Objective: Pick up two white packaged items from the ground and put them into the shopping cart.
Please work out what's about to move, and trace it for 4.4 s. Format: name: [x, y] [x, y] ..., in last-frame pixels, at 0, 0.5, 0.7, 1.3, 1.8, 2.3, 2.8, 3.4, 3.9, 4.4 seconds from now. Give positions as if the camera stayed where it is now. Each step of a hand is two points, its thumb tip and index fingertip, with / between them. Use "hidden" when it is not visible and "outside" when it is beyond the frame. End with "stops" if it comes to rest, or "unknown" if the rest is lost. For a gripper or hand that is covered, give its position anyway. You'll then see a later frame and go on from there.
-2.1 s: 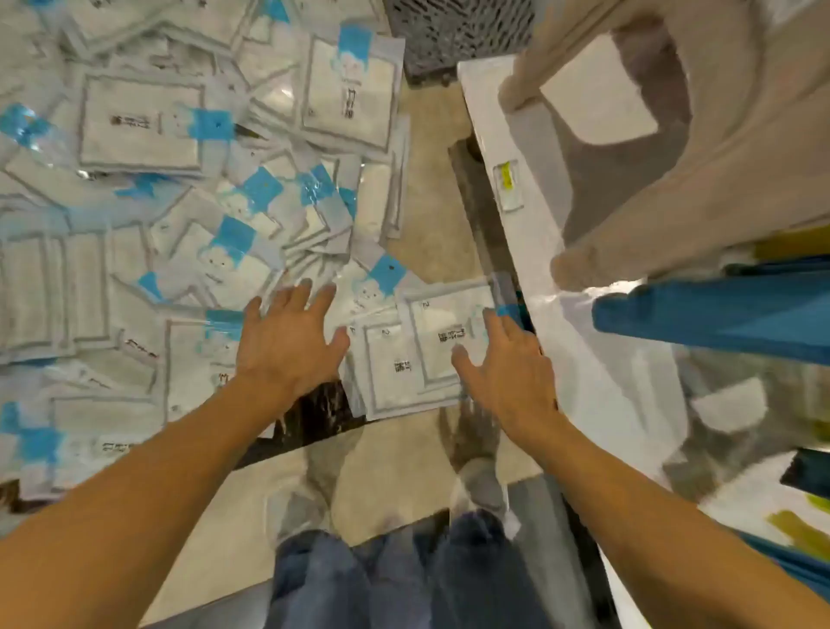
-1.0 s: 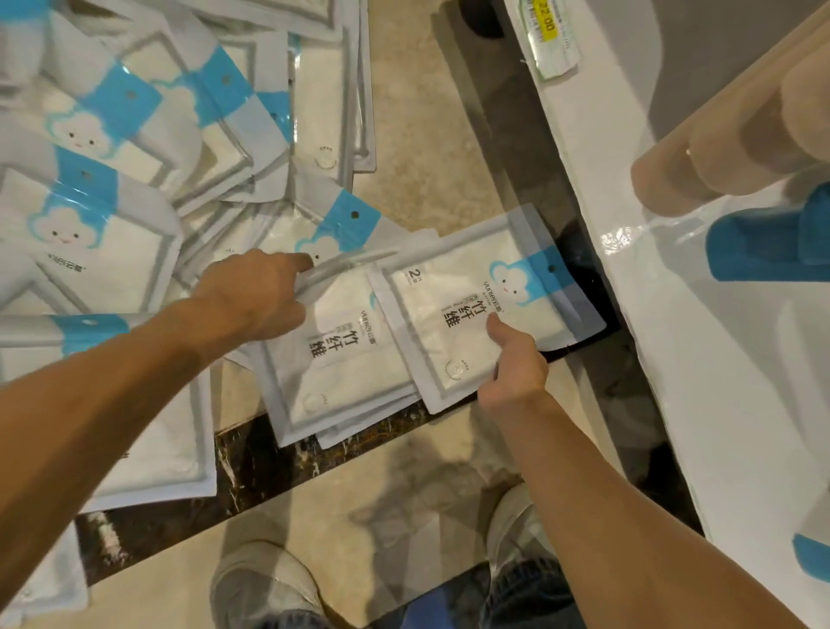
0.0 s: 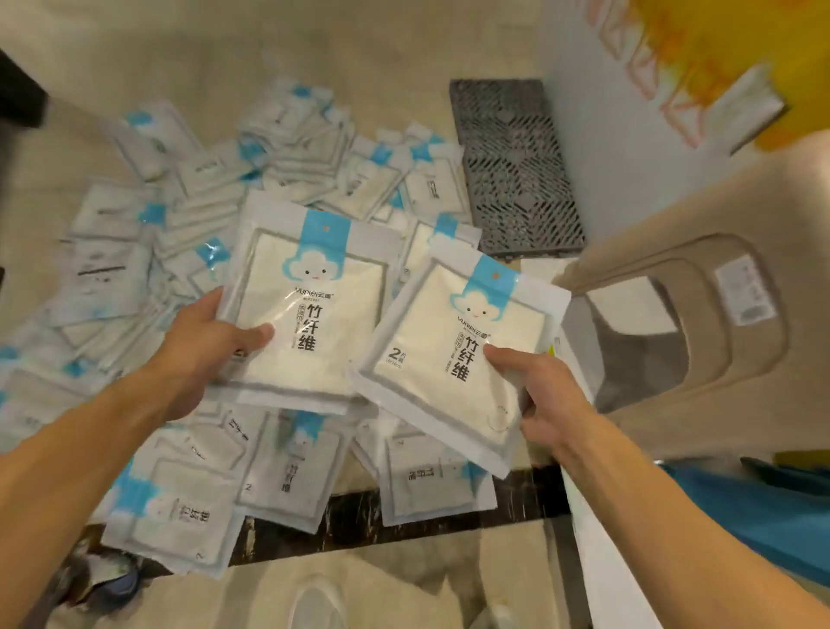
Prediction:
white packet with blue label: [460, 344] hidden hidden hidden hidden hidden hidden outside outside hidden
white packet with blue label: [307, 305] hidden hidden hidden hidden hidden hidden hidden outside hidden

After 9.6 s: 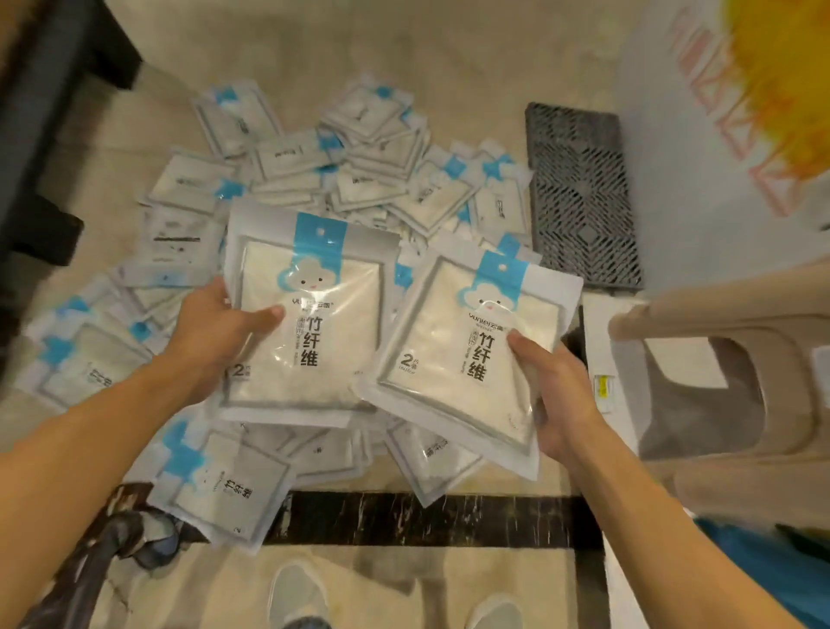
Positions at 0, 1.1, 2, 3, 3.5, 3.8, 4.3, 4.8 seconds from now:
white packet with blue label: [469, 350] hidden hidden hidden hidden outside outside outside
white packet with blue label: [306, 315] hidden hidden hidden hidden outside outside hidden

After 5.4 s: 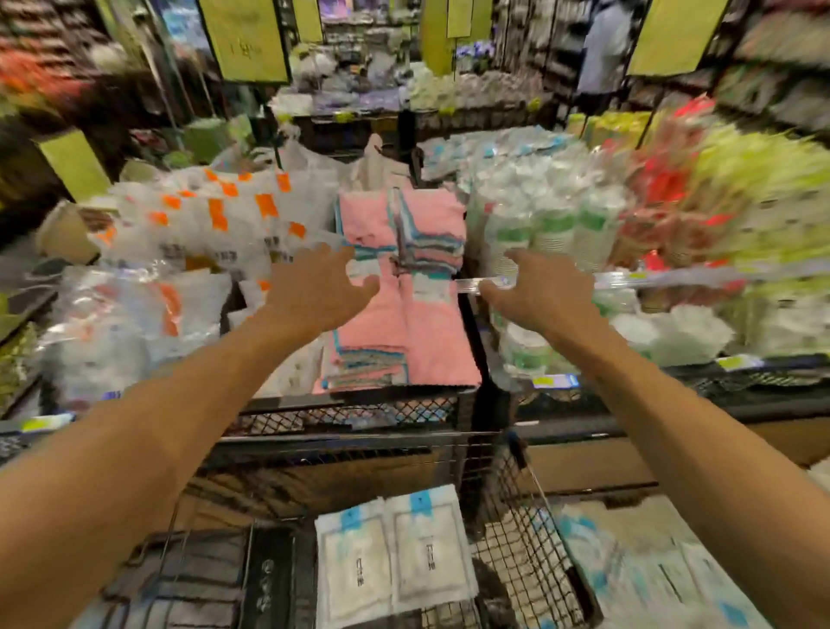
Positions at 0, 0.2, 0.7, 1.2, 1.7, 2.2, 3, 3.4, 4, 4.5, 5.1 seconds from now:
left hand: [378, 276]/[350, 250] [427, 251]/[396, 220] [675, 382]/[643, 328] outside outside outside outside outside outside outside outside
right hand: [476, 281]/[504, 262] [548, 265]/[589, 239] outside unknown

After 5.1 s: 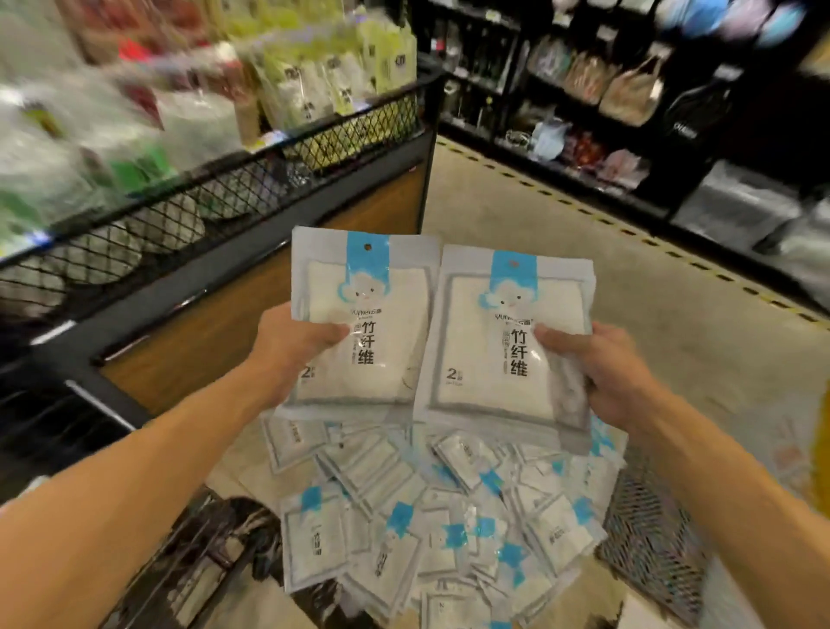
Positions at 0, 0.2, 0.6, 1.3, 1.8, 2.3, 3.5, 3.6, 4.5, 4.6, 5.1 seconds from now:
white packet with blue label: [359, 327] [267, 216] hidden hidden hidden outside outside outside outside stops
white packet with blue label: [508, 344] [506, 225] hidden hidden hidden outside [24, 566] [17, 569] outside stops
left hand: [347, 332]/[337, 311] [252, 226]/[235, 202] unknown
right hand: [532, 339]/[531, 328] [541, 216]/[543, 205] outside unknown

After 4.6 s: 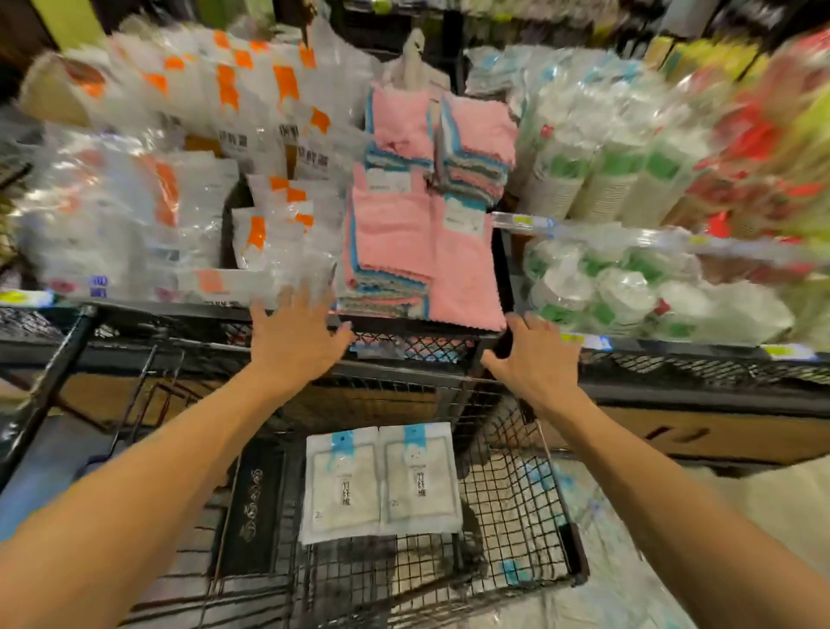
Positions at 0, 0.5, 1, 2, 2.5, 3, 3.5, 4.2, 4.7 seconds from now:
white packet with blue label: hidden hidden [503, 611] [503, 611] [503, 611] [503, 611] [500, 602] [510, 624] outside
left hand: [348, 320]/[328, 283] [486, 203]/[463, 160] outside outside outside [521, 614]/[528, 589] [503, 609]/[483, 560] [514, 609]/[503, 593] outside/[595, 625]
right hand: [482, 351]/[509, 315] [676, 292]/[748, 254] unknown

